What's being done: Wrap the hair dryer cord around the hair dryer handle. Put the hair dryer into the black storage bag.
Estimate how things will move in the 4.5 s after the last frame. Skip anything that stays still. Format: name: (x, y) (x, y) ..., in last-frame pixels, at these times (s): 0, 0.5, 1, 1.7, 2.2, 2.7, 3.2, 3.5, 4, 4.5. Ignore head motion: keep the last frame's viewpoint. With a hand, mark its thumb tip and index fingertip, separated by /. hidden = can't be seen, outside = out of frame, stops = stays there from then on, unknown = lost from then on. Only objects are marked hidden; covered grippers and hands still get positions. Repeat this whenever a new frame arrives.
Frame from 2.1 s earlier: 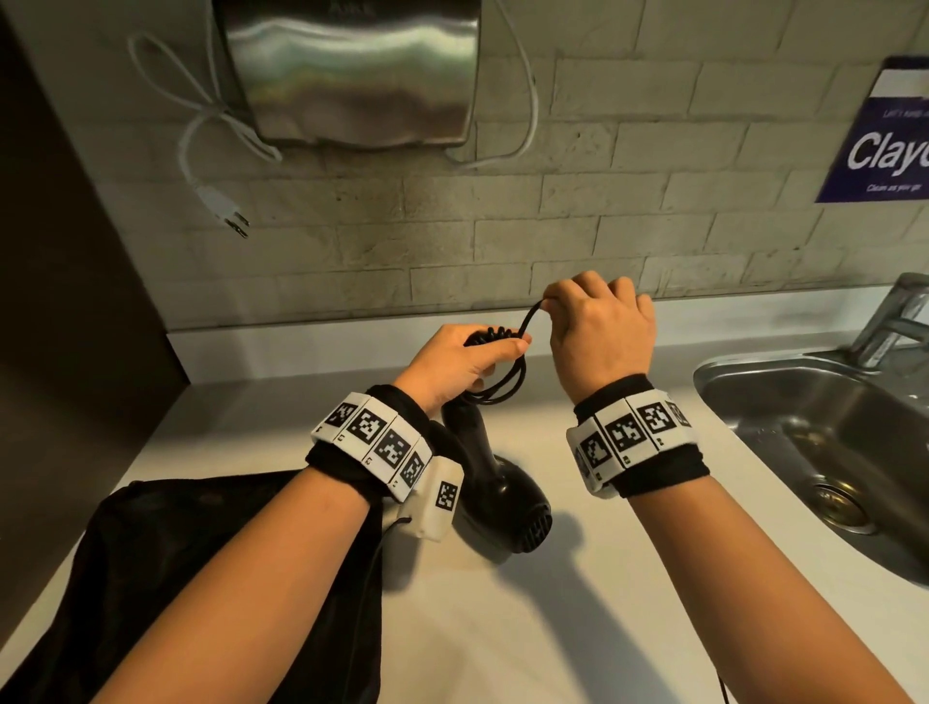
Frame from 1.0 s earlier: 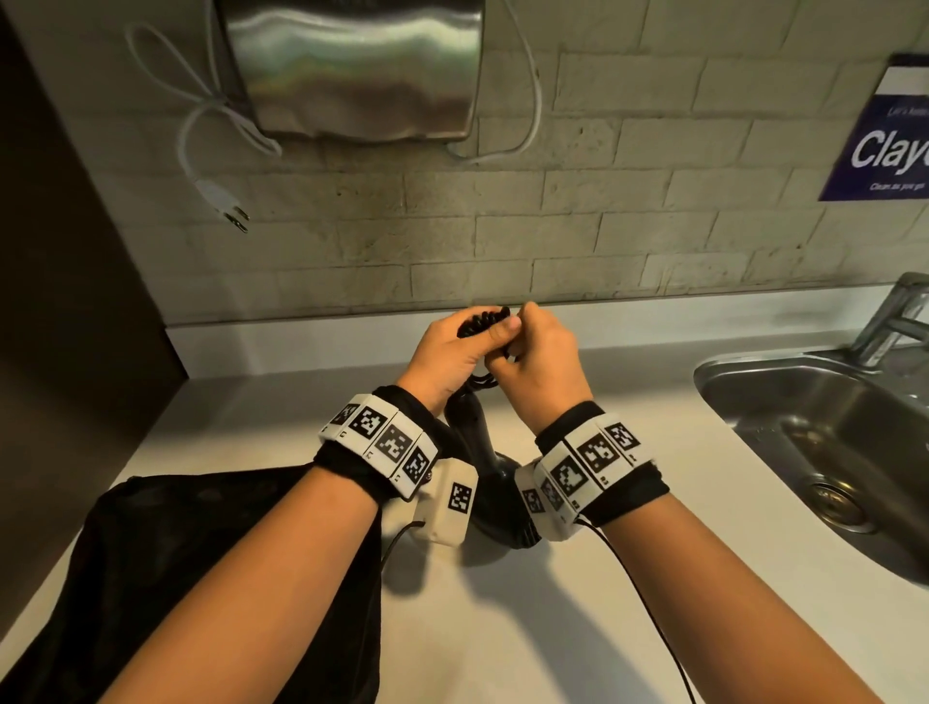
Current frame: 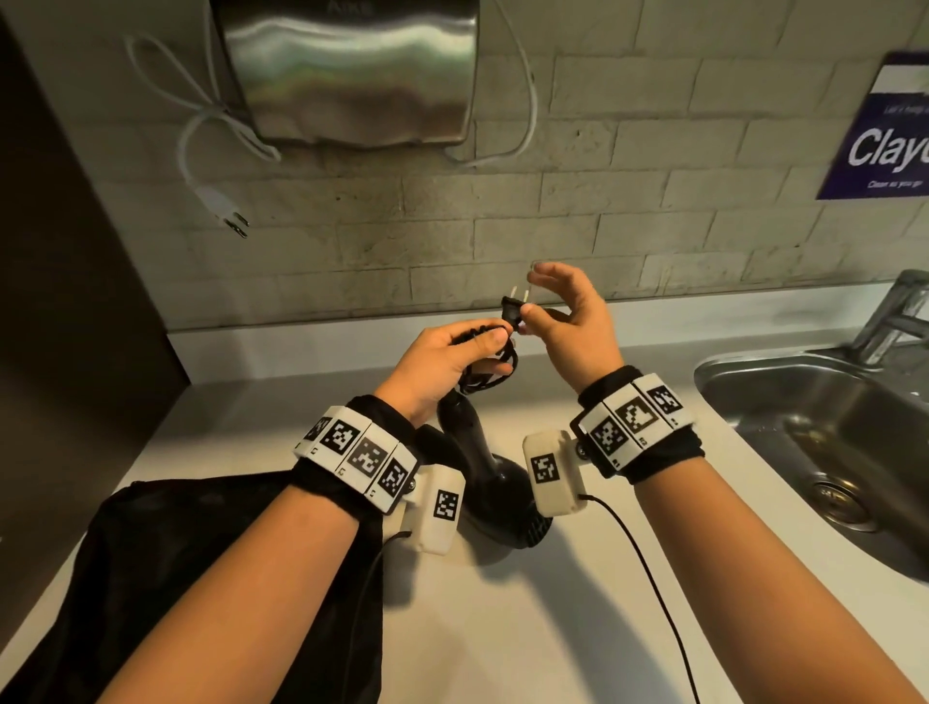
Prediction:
black hair dryer with cord: (491, 483) (477, 477) (520, 460) (595, 508) (595, 511) (612, 497) stops
black storage bag: (186, 581) (186, 581) (186, 581) (186, 581) (186, 581) (186, 581) (186, 581) (278, 592) (294, 527) (272, 538)
left hand: (501, 332)/(513, 325) (491, 317)/(491, 303) (429, 353)/(442, 351) (449, 502)/(453, 507) (446, 518)/(433, 521) (329, 565)/(334, 537) (219, 503)/(231, 444) (266, 470)/(261, 474) (236, 413)/(268, 400) (211, 454)/(240, 487)
right hand: (525, 306)/(533, 271) (483, 509)/(480, 455) (533, 503)/(534, 443) (616, 552)/(596, 487) (609, 557)/(595, 498) (482, 534)/(479, 486) (330, 486)/(314, 451) (299, 443)/(311, 458) (351, 472)/(389, 462) (364, 437)/(308, 422)

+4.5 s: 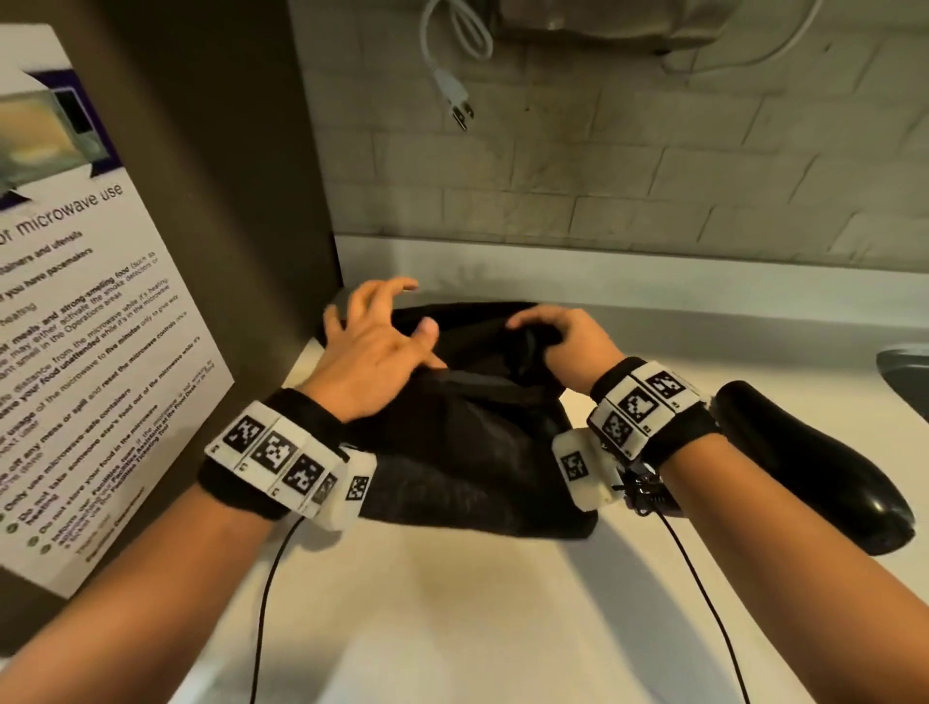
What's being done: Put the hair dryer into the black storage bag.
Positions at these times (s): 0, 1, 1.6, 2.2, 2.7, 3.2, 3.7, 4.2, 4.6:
black hair dryer with cord: (806, 464) (806, 464) (806, 464) (806, 464) (806, 464) (800, 470) (793, 456) (773, 434) (775, 406)
black storage bag: (457, 428) (482, 393) (505, 421) (481, 417) (493, 430) (545, 427) (591, 443) (607, 448) (609, 438)
left hand: (447, 331)/(447, 372) (392, 373)/(400, 353) (439, 458)/(446, 408) (390, 426)/(395, 374) (413, 420)/(398, 381) (485, 418)/(462, 383) (536, 454)/(494, 378) (543, 458)/(504, 385) (536, 447)/(499, 378)
right hand: (558, 349)/(506, 325) (595, 370)/(544, 355) (581, 387)/(572, 365) (580, 357)/(566, 352) (633, 363)/(650, 352) (649, 468)/(687, 491) (660, 508)/(699, 496) (674, 516)/(724, 490) (690, 517)/(715, 484)

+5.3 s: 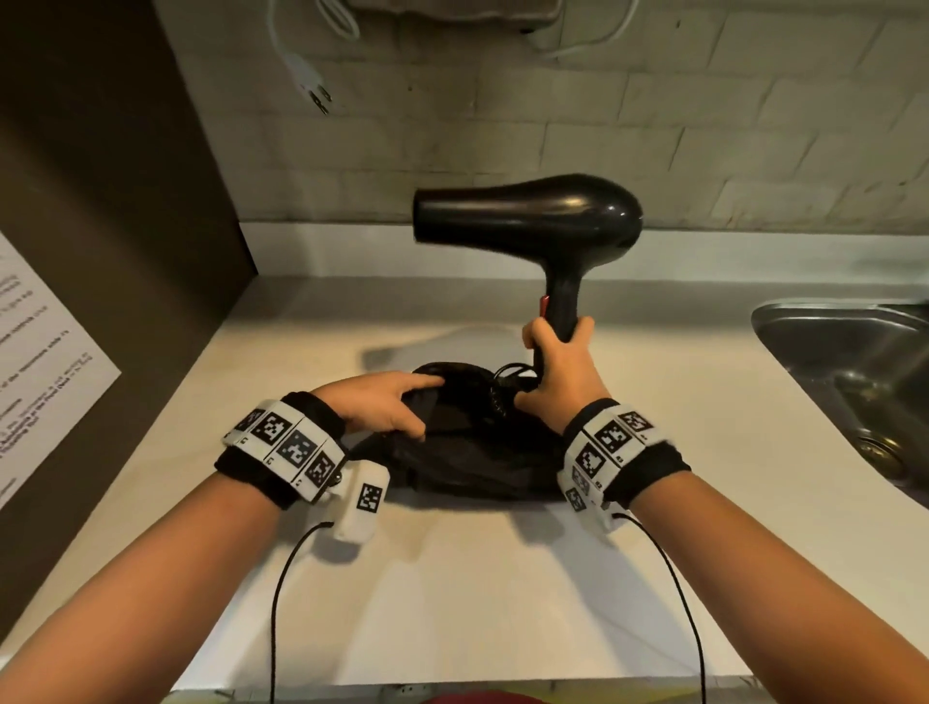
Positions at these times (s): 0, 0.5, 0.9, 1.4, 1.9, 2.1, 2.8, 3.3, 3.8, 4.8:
black hair dryer with cord: (549, 232) (495, 296) (499, 297) (505, 291) (502, 304) (509, 322) (492, 351) (478, 334) (471, 350) hidden
black storage bag: (467, 438) (452, 415) (451, 414) (461, 408) (466, 398) (479, 379) (479, 375) (482, 361) (492, 375) (454, 385)
left hand: (423, 443)/(445, 382) (411, 368)/(411, 369) (414, 359)/(419, 349) (397, 374)/(425, 327) (444, 343)/(456, 273) (443, 289)/(462, 251) (445, 345)/(444, 250) (420, 340)/(402, 258) (423, 364)/(423, 275) (460, 341)/(451, 263)
right hand: (521, 394)/(527, 347) (537, 427)/(515, 392) (528, 412)/(544, 345) (545, 399)/(542, 361) (548, 387)/(535, 357) (548, 390)/(526, 354) (572, 416)/(574, 393) (624, 289)/(626, 284) (661, 266)/(654, 270) (448, 299)/(447, 300)

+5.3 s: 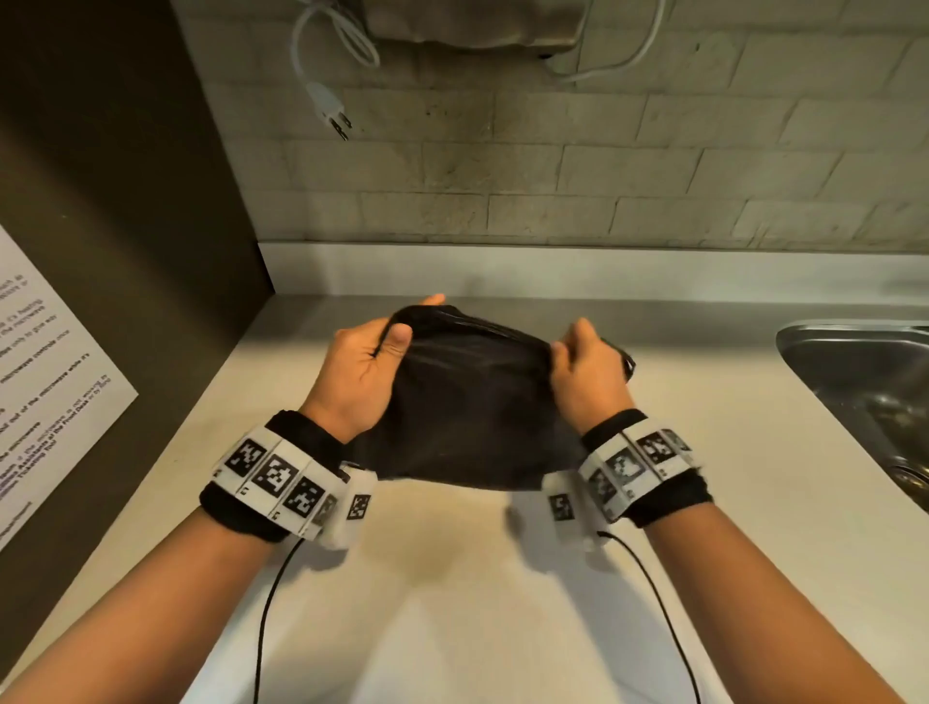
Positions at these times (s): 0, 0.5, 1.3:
black storage bag: (472, 399) (466, 384) (482, 347)
left hand: (412, 317)/(440, 295) (359, 281)/(333, 328) (369, 286)/(386, 277)
right hand: (552, 338)/(558, 347) (635, 314)/(627, 327) (598, 277)/(579, 285)

